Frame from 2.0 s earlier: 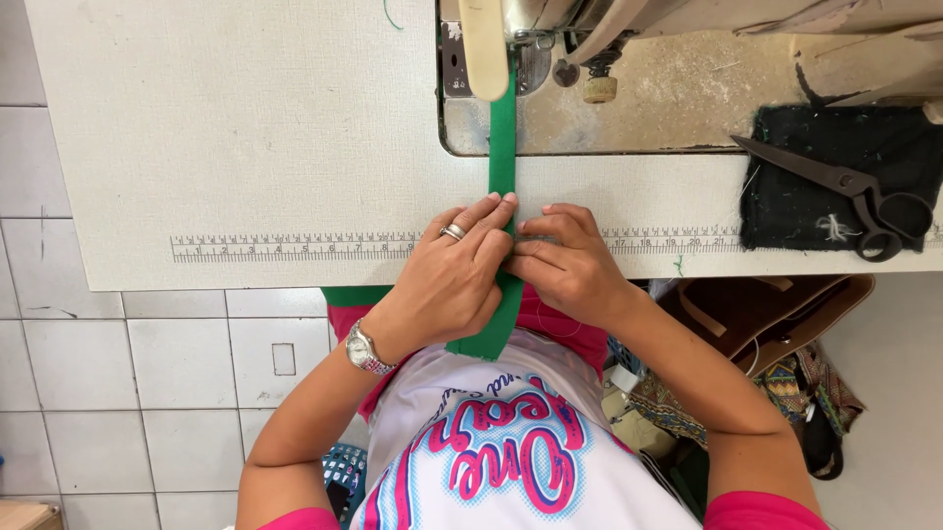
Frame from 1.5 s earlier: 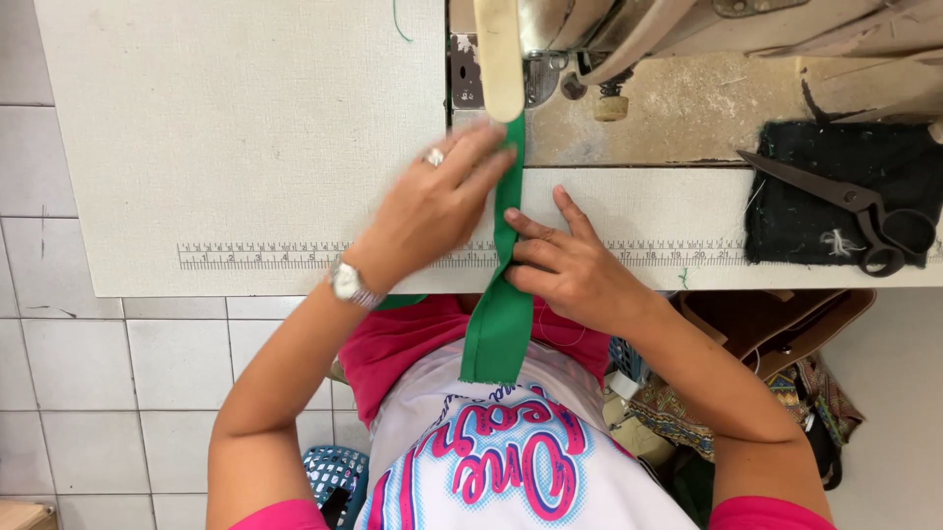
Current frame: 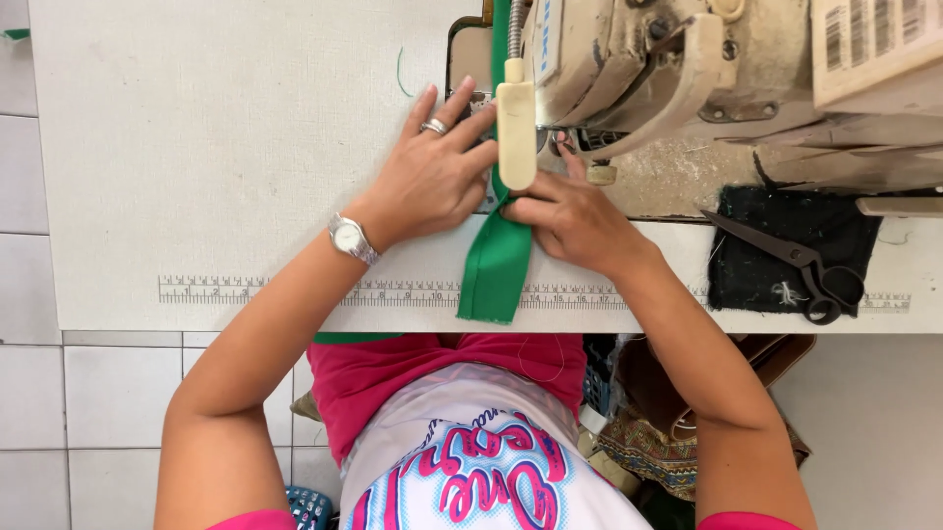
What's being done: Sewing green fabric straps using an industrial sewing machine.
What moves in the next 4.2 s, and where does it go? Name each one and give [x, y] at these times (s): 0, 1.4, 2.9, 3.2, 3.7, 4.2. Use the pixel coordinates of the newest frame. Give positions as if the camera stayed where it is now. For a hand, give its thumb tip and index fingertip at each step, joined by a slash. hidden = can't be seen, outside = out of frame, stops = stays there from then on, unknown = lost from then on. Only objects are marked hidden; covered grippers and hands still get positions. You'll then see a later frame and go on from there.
green fabric strap: [501, 213] [503, 235] [506, 225] [507, 239] stops
left hand: [483, 177]/[492, 152] [486, 302]/[476, 270] [495, 256]/[503, 251] [512, 200]/[522, 174] [515, 196]/[515, 180] [520, 206]/[513, 177]
right hand: [527, 208]/[511, 218] [502, 313]/[492, 312] [501, 350]/[499, 333] [501, 344]/[499, 332] [502, 336]/[499, 322] [506, 318]/[497, 303]

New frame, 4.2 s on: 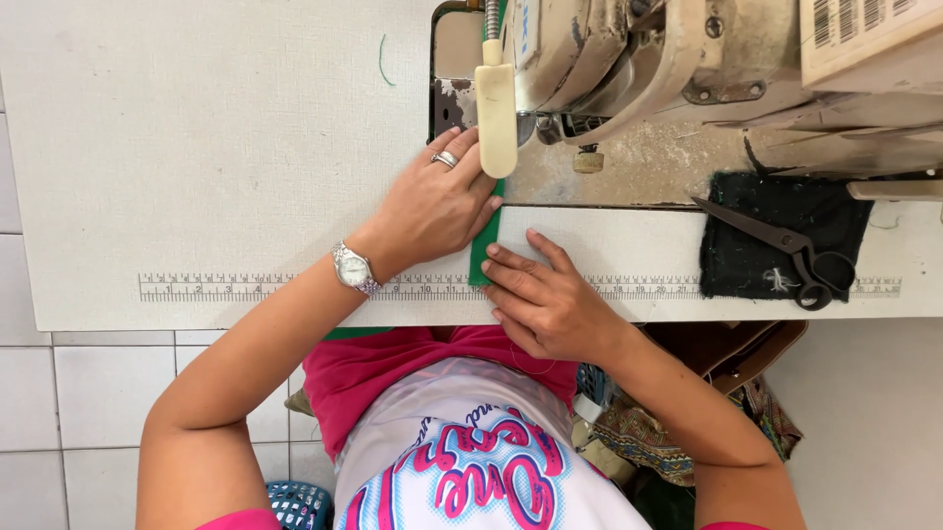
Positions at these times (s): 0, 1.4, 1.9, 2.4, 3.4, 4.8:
green fabric strap: [488, 228] [492, 220] [493, 221] [485, 236] [492, 221] [488, 42]
left hand: [507, 196]/[499, 166] [497, 171]/[499, 169] [500, 189]/[504, 184] [499, 188]/[507, 172] [490, 205]/[501, 190] [470, 188]/[490, 181]
right hand: [494, 310]/[485, 294] [501, 285]/[493, 271] [502, 283]/[494, 269] [500, 271]/[490, 253] [500, 256]/[492, 234] [501, 221]/[506, 204]

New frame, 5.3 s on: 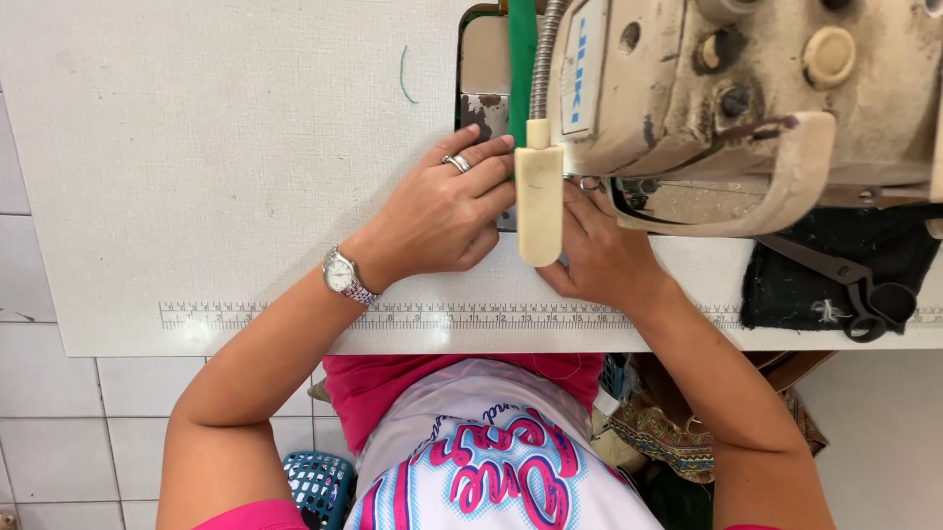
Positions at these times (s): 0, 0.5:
left hand: [492, 214]/[521, 189] [493, 186]/[518, 139]

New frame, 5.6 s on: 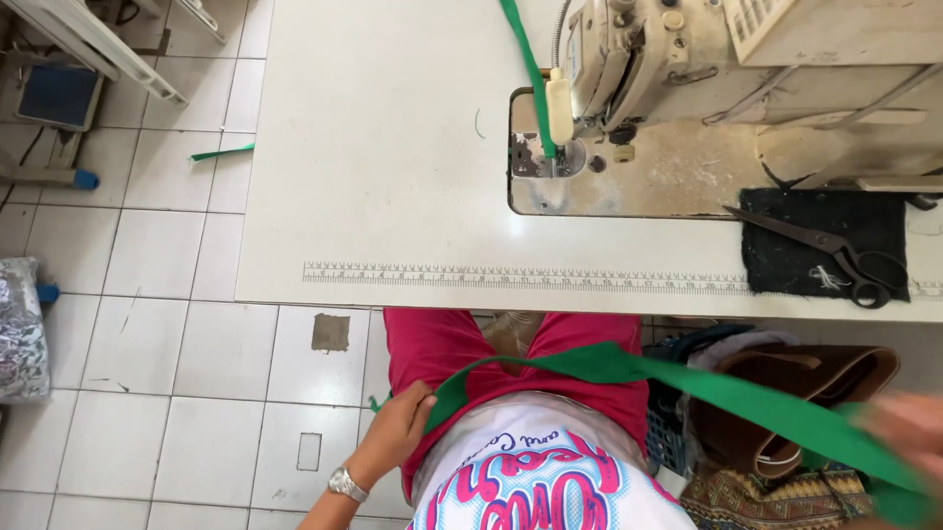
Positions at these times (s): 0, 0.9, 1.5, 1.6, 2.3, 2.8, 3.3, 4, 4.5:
green fabric strap: [619, 364] [502, 340] [665, 289] [666, 291] [656, 293] [530, 264] [537, 288] [522, 285] [506, 269]
black metal scissors: [825, 243] [783, 239] [782, 313] [765, 328] [797, 233] [810, 245] stops
left hand: [432, 400]/[429, 412] [719, 311]/[729, 322] [646, 295]/[660, 300] [650, 302]/[662, 307] [689, 386]/[690, 353] [457, 216]/[438, 211] [474, 245]/[493, 228] [473, 227]/[461, 243] [486, 280]/[482, 229]
right hand: [876, 441]/[848, 413] [775, 257]/[788, 218] [747, 287]/[747, 279] [705, 296]/[728, 297] [750, 224]/[756, 200] [588, 314]/[589, 295] [573, 299]/[576, 270] [580, 298]/[556, 288] [509, 334]/[523, 283]

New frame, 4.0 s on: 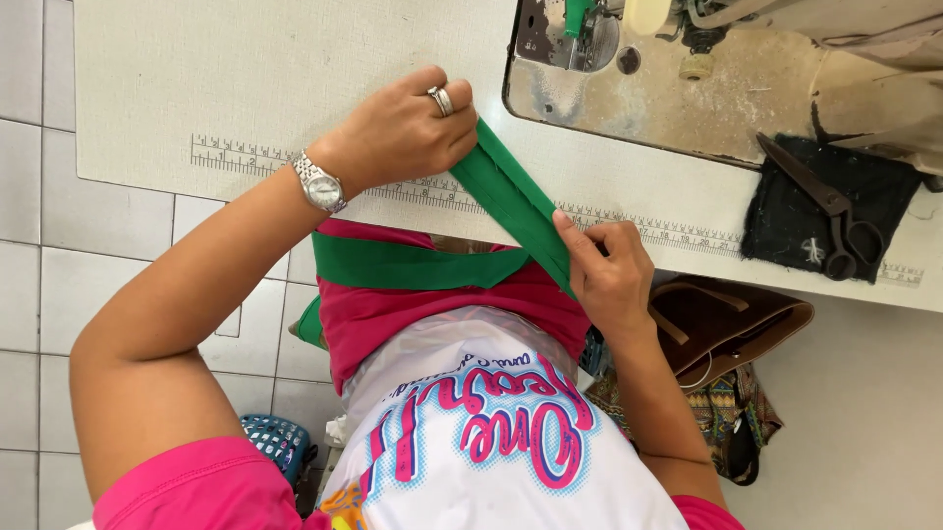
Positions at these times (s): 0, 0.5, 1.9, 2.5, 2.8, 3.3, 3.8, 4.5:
green fabric strap: [519, 203] [501, 177] [507, 162] [497, 201] [515, 190] [562, 169] [568, 171] [569, 184]
left hand: [469, 110]/[447, 129] [472, 187]/[478, 113] [480, 107]/[472, 102] [493, 126]/[487, 132] [536, 133]/[539, 100] [583, 77]/[584, 48] [592, 89]/[584, 46] [578, 95]/[590, 17]
right hand: [582, 227]/[561, 215] [490, 260]/[521, 201] [548, 201]/[536, 174] [500, 245]/[493, 223] [576, 183]/[576, 151] [622, 102]/[591, 74] [629, 88]/[591, 75] [600, 103]/[587, 75]

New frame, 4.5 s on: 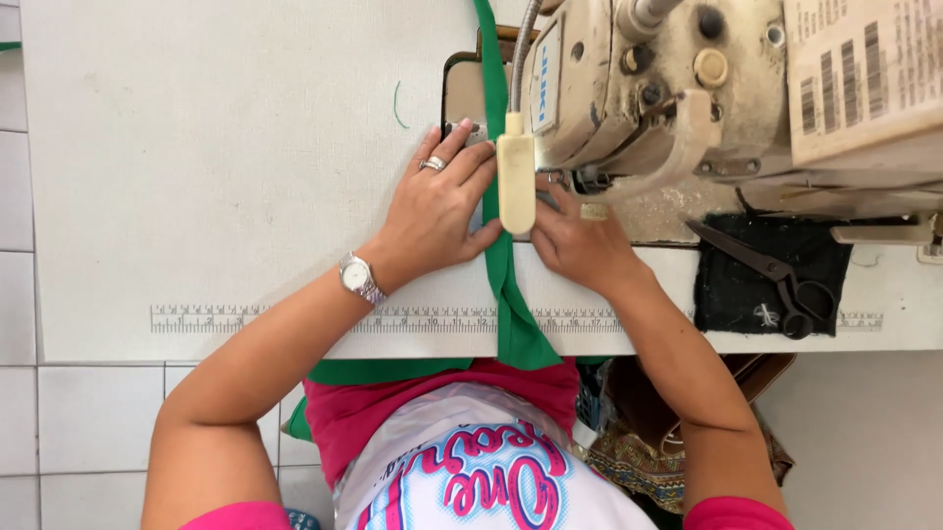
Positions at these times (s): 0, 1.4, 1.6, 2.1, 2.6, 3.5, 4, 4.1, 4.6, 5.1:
green fabric strap: [510, 302] [482, 398] [480, 404] [490, 346] [491, 345] [491, 316] [495, 342] [496, 334] [495, 308] [518, 301]
left hand: [506, 220]/[502, 158] [467, 432]/[453, 426] [476, 438]/[459, 444] [487, 443]/[487, 432] [489, 440]/[494, 427] [486, 409]/[491, 390] [513, 279]/[511, 237] [514, 276]/[513, 234] [510, 246]/[507, 208] [527, 247]/[507, 195]
right hand: [528, 225]/[511, 202] [498, 391]/[484, 385] [490, 400]/[474, 385] [497, 395]/[492, 385] [492, 401]/[495, 396] [507, 365]/[487, 358] [520, 362]/[501, 357] [517, 360]/[502, 354] [524, 306]/[500, 303] [539, 250]/[510, 246]

